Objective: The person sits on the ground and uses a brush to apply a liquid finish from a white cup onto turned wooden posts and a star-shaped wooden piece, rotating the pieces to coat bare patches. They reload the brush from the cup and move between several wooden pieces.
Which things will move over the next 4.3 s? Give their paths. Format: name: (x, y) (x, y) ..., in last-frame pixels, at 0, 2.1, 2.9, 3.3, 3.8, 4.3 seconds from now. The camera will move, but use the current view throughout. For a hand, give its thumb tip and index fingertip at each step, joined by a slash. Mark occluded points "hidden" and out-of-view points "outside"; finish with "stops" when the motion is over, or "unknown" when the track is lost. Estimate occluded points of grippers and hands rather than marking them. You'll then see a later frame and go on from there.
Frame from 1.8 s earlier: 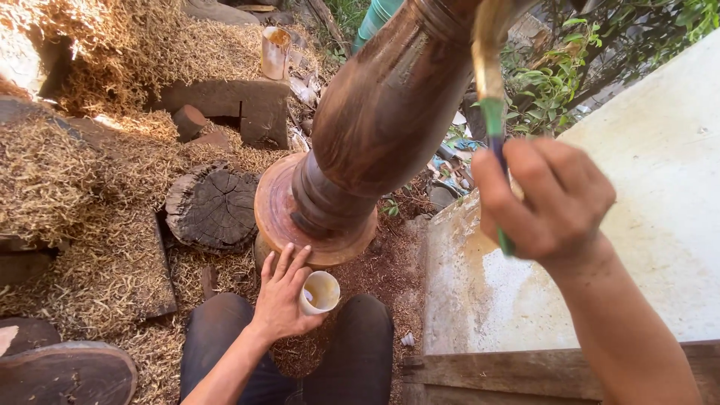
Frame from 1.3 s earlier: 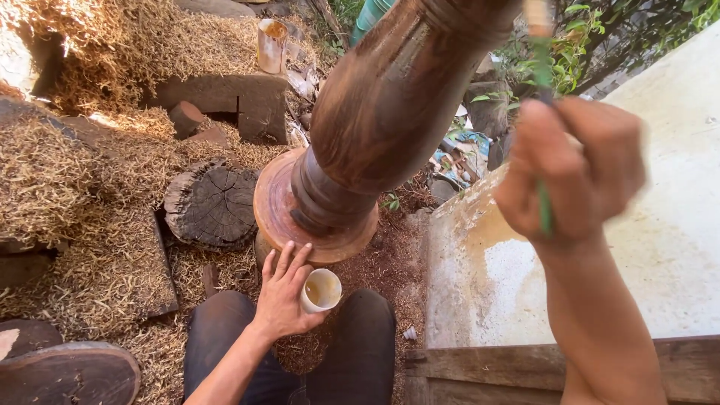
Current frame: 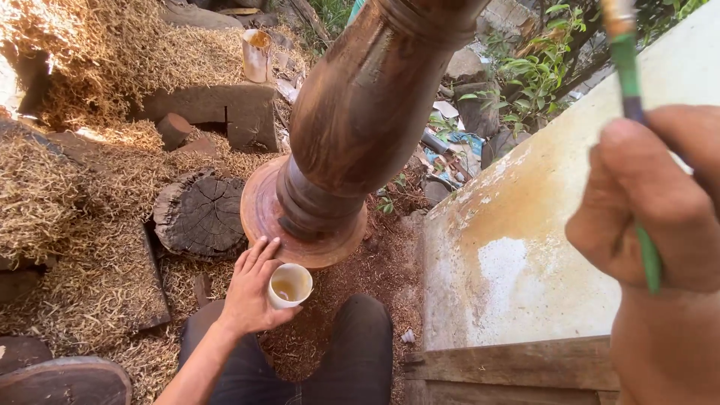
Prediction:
green-handled paintbrush: (630, 96) (546, 104) (551, 45) (616, 33) (580, 42) (544, 61)
white plastic cup: (289, 286) (99, 297) (98, 288) stops
left hand: (297, 305)/(283, 262) (134, 292)/(77, 295) (230, 206)/(246, 220) (271, 228)/(272, 242) (253, 222)/(250, 230) (299, 257)/(298, 263)
right hand: (562, 132)/(558, 124) (506, 141)/(510, 128) (576, 43)/(555, 35) (640, 77)/(611, 70) (614, 61)/(605, 56) (583, 87)/(580, 85)

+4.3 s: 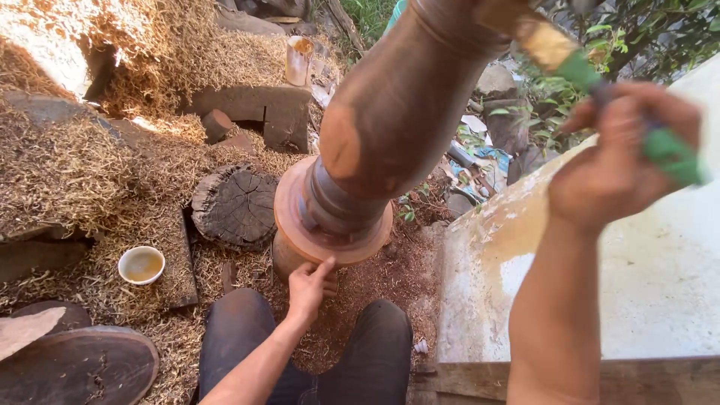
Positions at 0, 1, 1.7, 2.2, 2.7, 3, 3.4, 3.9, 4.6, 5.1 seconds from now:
green-handled paintbrush: (587, 79) (510, 107) (683, 105) outside (584, 107) outside (643, 112) (676, 80) (680, 67) (594, 85)
turned wooden vase with star-shaped top and pale round base: (385, 124) (395, 127) (391, 121) (392, 120) (402, 116) (397, 122) (406, 119) (395, 126) (400, 117) (393, 117)
left hand: (323, 255)/(321, 261) (304, 244)/(304, 253) (269, 207)/(269, 219) (272, 209)/(272, 218) (310, 245)/(308, 250) (290, 229)/(290, 237) (313, 245)/(311, 253) (276, 215)/(277, 227) (290, 233)/(291, 243) (283, 217)/(285, 224)
right hand: (625, 105)/(622, 102) (525, 148)/(530, 138) (706, 143)/(712, 134) outside (611, 124)/(605, 135) outside (673, 155)/(677, 140) outside outside (602, 126)/(603, 123)

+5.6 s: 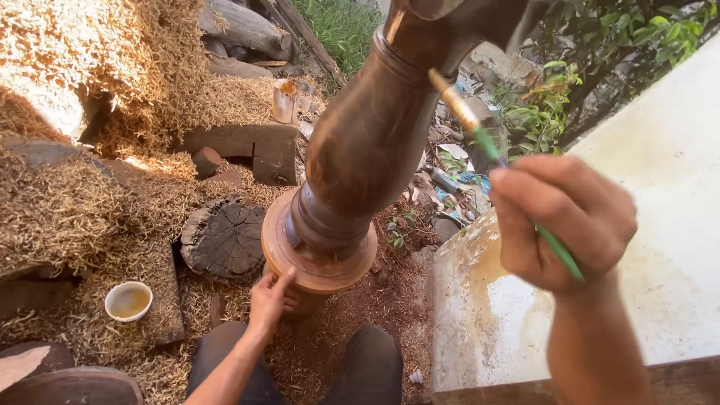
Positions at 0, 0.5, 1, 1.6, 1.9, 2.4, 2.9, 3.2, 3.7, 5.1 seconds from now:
green-handled paintbrush: (492, 151) (572, 100) (688, 39) (591, 121) (555, 86) (562, 47) outside outside outside outside
turned wooden vase with star-shaped top and pale round base: (367, 146) (372, 155) (369, 148) (354, 164) (363, 146) (389, 96) outside stops
left hand: (290, 269)/(289, 275) (273, 244)/(269, 260) (294, 274)/(294, 286) (269, 263)/(270, 278) (279, 269)/(279, 284) (289, 263)/(279, 282) (368, 291)/(356, 306) (326, 399)/outside outside outside
right hand: (505, 165)/(509, 165) (541, 171)/(535, 170) outside/(693, 99) (630, 153)/(616, 142) (599, 99)/(597, 92) (591, 69)/(605, 60) outside outside outside outside

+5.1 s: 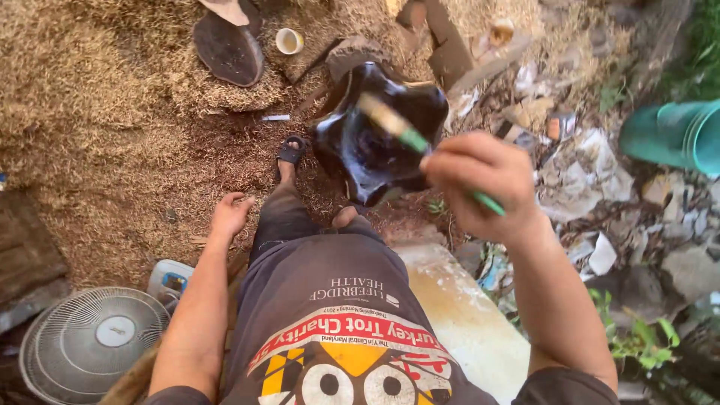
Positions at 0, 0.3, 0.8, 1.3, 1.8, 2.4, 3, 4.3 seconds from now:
green-handled paintbrush: (421, 146) (432, 186) (437, 195) (503, 210) (592, 206) (493, 165) (537, 167) (539, 270)
left hand: (254, 199)/(242, 195) (260, 210)/(248, 204) (267, 170)/(255, 165) (269, 121)/(258, 117) (258, 136)/(251, 135) (265, 173)/(260, 171) (270, 173)/(258, 168) (243, 150)/(240, 152)
right hand: (431, 181)/(420, 175) (451, 210)/(440, 208) (458, 205)/(456, 199) (520, 229)/(524, 226) (627, 209)/(623, 216) (517, 166)/(520, 169) (568, 166)/(566, 178) (521, 334)/(524, 341)

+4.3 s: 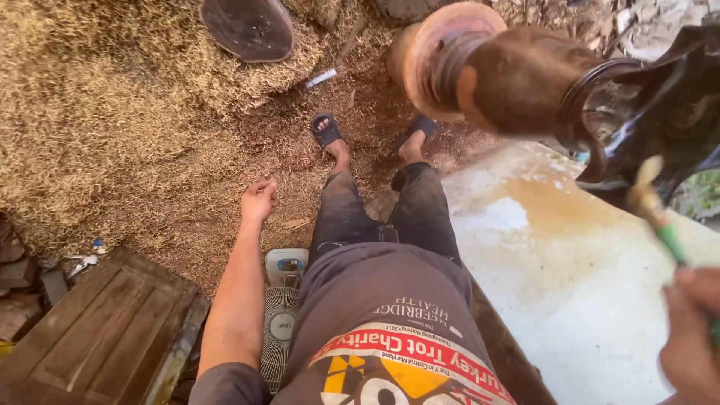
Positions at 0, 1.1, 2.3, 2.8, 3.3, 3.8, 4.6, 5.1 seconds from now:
green-handled paintbrush: (673, 245) (502, 186) (451, 207) (435, 198) (426, 173) (329, 25) outside hidden
white plastic cup: (300, 34) (300, 34) (300, 34) (300, 34) outside outside hidden hidden
left hand: (275, 182)/(271, 184) (281, 162)/(276, 162) (257, 144)/(248, 145) (324, 19)/outside (353, 6)/outside (253, 61)/outside outside unknown
right hand: (671, 321)/(677, 329) (478, 199)/(484, 193) (434, 198)/(440, 201) (428, 189)/(433, 195) (424, 174)/(427, 173) (346, 34)/(342, 32) outside unknown

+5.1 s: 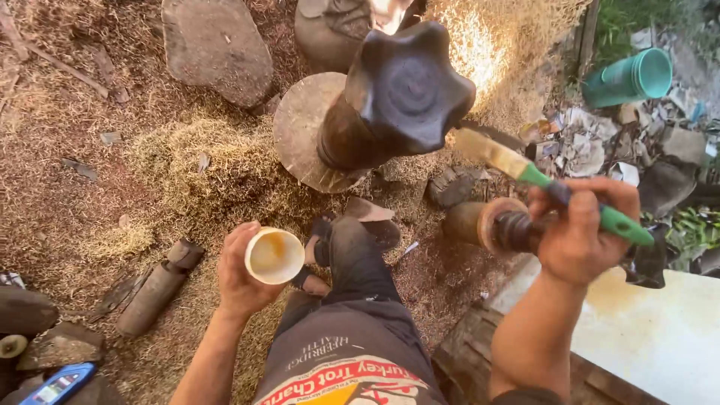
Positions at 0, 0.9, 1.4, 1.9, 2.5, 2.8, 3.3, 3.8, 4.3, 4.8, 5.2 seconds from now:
green-handled paintbrush: (544, 183) (429, 136) (415, 113) (500, 87) (495, 71) (466, 117) (453, 93) (444, 97) (468, 58) (516, 37) (493, 78)
white plastic cup: (273, 256) (173, 251) (337, 180) (373, 143) (198, 108) (181, 133) (197, 147) (199, 156) (210, 165) (214, 168) (210, 172)
left hand: (292, 268)/(253, 234) (193, 229)/(143, 184) (345, 126)/(364, 46) (399, 114)/(430, 17) (230, 103)/(195, 37) (212, 124)/(169, 66) (224, 139)/(192, 84) (224, 148)/(197, 94) (222, 157)/(200, 103) (228, 159)/(206, 105) (228, 160)/(207, 110)
right hand: (579, 193)/(573, 194) (448, 177)/(444, 155) (416, 164)/(428, 116) (531, 104)/(531, 94) (491, 82)/(496, 74) (463, 135)/(463, 127) (461, 100)/(466, 93) (445, 115)/(445, 107) (469, 84)/(463, 76) (519, 46)/(521, 45) (497, 98)/(491, 85)

